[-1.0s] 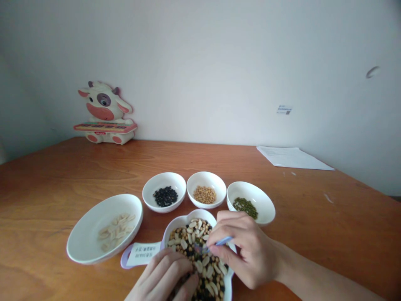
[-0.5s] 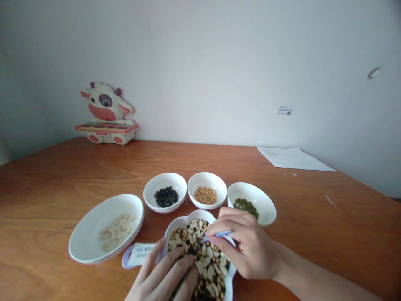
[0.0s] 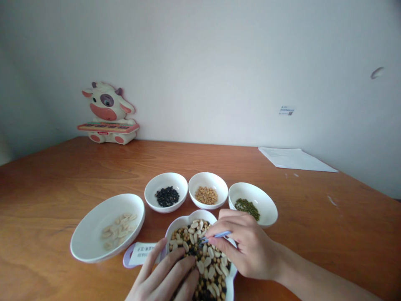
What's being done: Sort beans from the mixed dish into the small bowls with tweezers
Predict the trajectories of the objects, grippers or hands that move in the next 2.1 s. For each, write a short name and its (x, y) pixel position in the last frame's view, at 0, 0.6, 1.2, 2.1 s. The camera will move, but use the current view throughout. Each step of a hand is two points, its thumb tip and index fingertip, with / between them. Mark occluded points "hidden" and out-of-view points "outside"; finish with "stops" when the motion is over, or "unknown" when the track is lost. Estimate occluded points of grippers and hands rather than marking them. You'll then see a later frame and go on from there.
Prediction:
light blue plastic tweezers: (216, 237) (246, 206) (253, 185) (222, 237)
right hand: (212, 237)/(208, 242) (242, 203)/(234, 206) (251, 181)/(249, 189) (218, 237)/(216, 244)

